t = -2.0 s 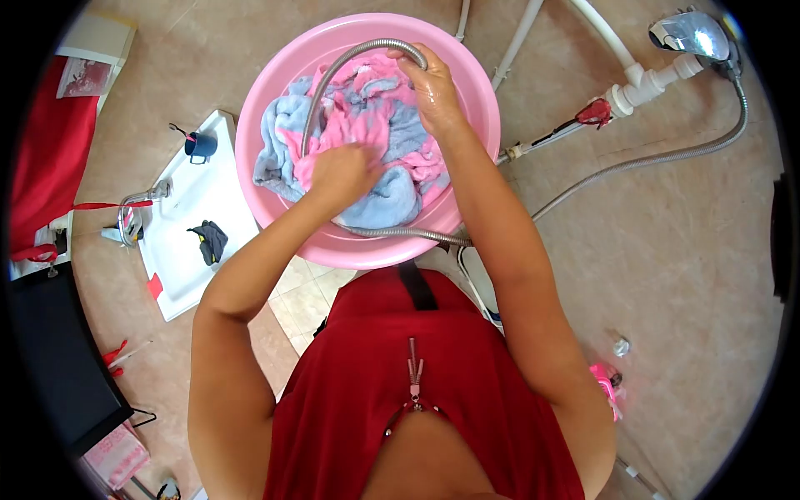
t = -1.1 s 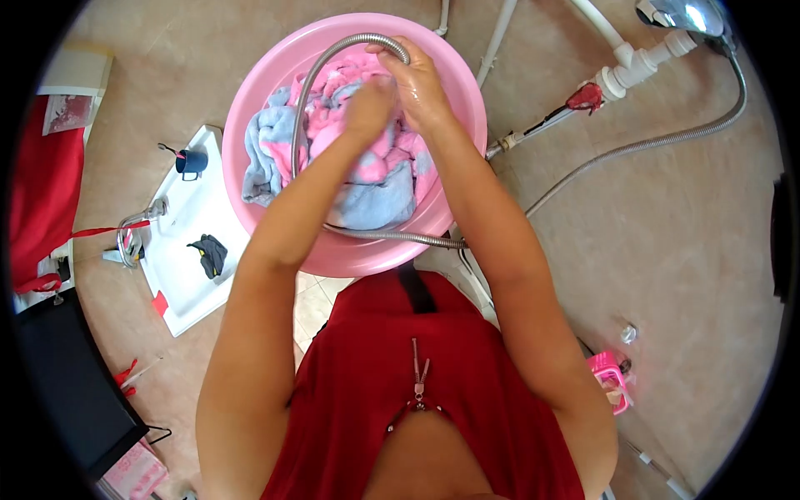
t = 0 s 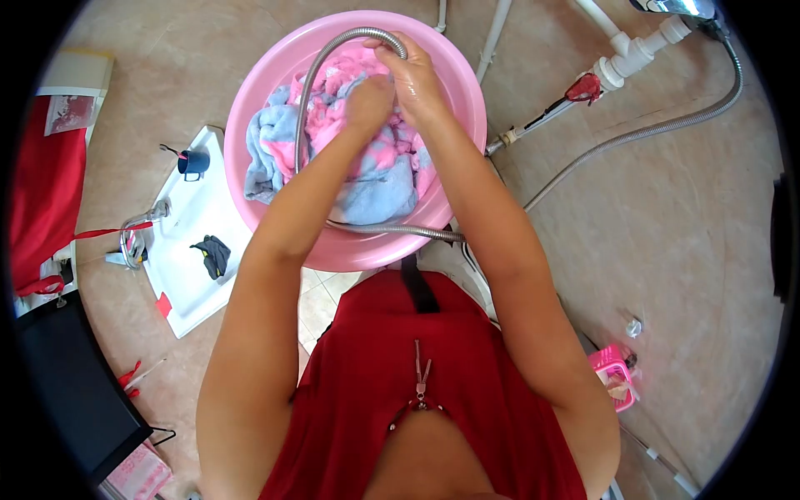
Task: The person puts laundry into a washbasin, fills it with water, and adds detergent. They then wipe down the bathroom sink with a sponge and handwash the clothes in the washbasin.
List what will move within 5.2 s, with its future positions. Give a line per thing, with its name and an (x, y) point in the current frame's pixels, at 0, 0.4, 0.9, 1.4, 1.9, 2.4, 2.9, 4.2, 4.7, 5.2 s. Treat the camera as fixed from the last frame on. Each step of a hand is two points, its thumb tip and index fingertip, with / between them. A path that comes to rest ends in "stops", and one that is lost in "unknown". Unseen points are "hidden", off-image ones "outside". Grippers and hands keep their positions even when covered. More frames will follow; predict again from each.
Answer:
shower head with metal hose: (364, 31) (364, 29) (356, 34) (372, 30) (365, 30) (362, 36) (347, 35) (336, 36) (345, 34) (316, 40)
pink patterned fleece garment: (341, 106) (361, 124) (347, 101) (374, 125) (354, 97) (351, 96) (347, 105) (371, 133) (365, 113) (338, 99)
left hand: (392, 83)/(387, 93) (350, 182)/(346, 152) (422, 112)/(417, 98) (380, 142)/(373, 123) (404, 142)/(403, 118) (398, 106)/(382, 83) (411, 153)/(404, 127) (378, 95)/(375, 83) (364, 126)/(349, 103) (385, 139)/(370, 114)
right hand: (376, 51)/(368, 44) (376, 50)/(370, 42) (373, 53)/(367, 45) (387, 48)/(379, 43) (380, 51)/(372, 45) (378, 55)/(370, 49) (366, 57)/(357, 50) (356, 57)/(348, 54) (366, 54)/(361, 46) (346, 62)/(338, 58)

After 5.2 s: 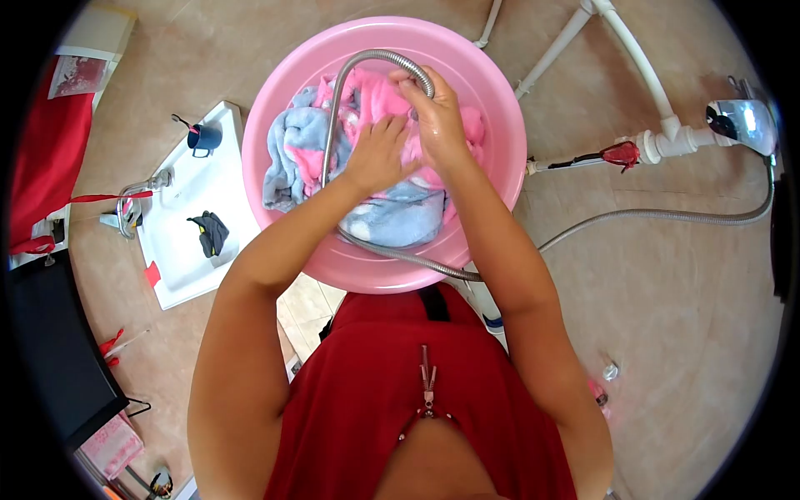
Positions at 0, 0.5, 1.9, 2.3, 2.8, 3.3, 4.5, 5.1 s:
shower head with metal hose: (380, 54) (386, 58) (369, 77) (359, 90) stops
pink patterned fleece garment: (378, 110) (375, 110) (383, 152) (381, 149) (385, 136) (382, 132) (408, 167) (456, 141)
left hand: (419, 163)/(408, 133) (424, 105)/(422, 94) (416, 226)/(393, 190) (335, 109)/(344, 112) (485, 142)/(465, 129) (463, 125)/(437, 122) (417, 84)/(407, 103) (437, 156)/(436, 118)
right hand: (404, 82)/(395, 75) (402, 81)/(396, 68) (427, 113)/(431, 106) (424, 121)/(433, 113) (425, 134)/(420, 123) (442, 132)/(431, 134) (433, 151)/(429, 143) (464, 87)/(457, 86)

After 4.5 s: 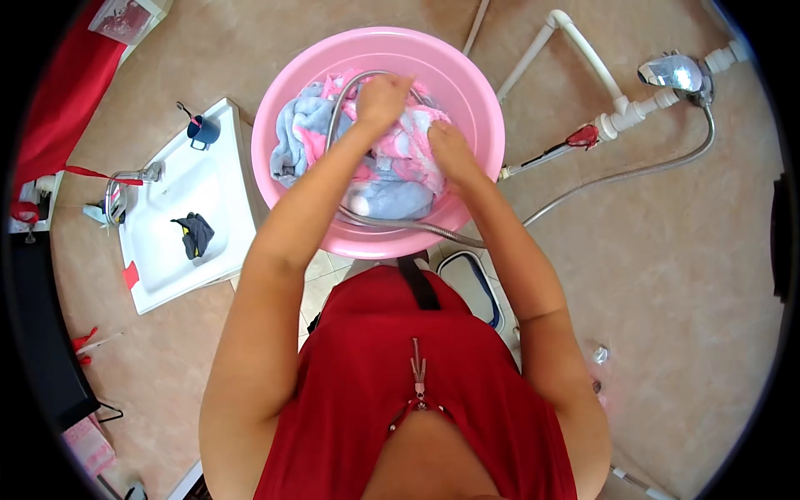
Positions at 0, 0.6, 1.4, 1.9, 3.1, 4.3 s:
pink patterned fleece garment: (408, 144) (450, 116) (434, 162) (418, 144) (416, 140) (413, 153)
left hand: (418, 76)/(407, 93) (431, 135)/(429, 108) (471, 114)/(453, 119) (422, 87)/(411, 94) (430, 89)/(409, 79) (419, 86)/(407, 97)
right hand: (430, 126)/(425, 123) (463, 63)/(456, 65) (445, 115)/(431, 118) (437, 95)/(420, 101) (430, 109)/(409, 114) (428, 133)/(431, 127)

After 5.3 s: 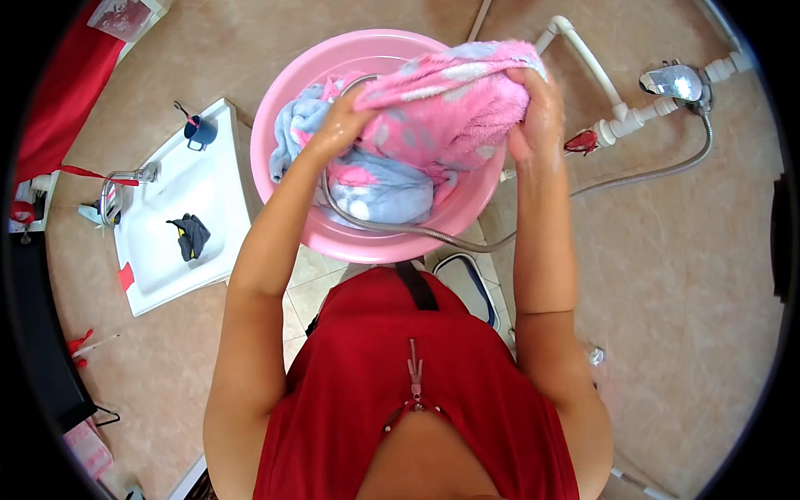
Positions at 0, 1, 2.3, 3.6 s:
pink patterned fleece garment: (448, 110) (407, 152) (401, 158) (413, 149)
left hand: (385, 112)/(388, 93) (409, 122)/(398, 110) (436, 90)/(418, 100) (410, 111)/(406, 115)
right hand: (501, 70)/(497, 48) (418, 113)/(427, 110) (406, 115)/(391, 119) (422, 110)/(424, 113)

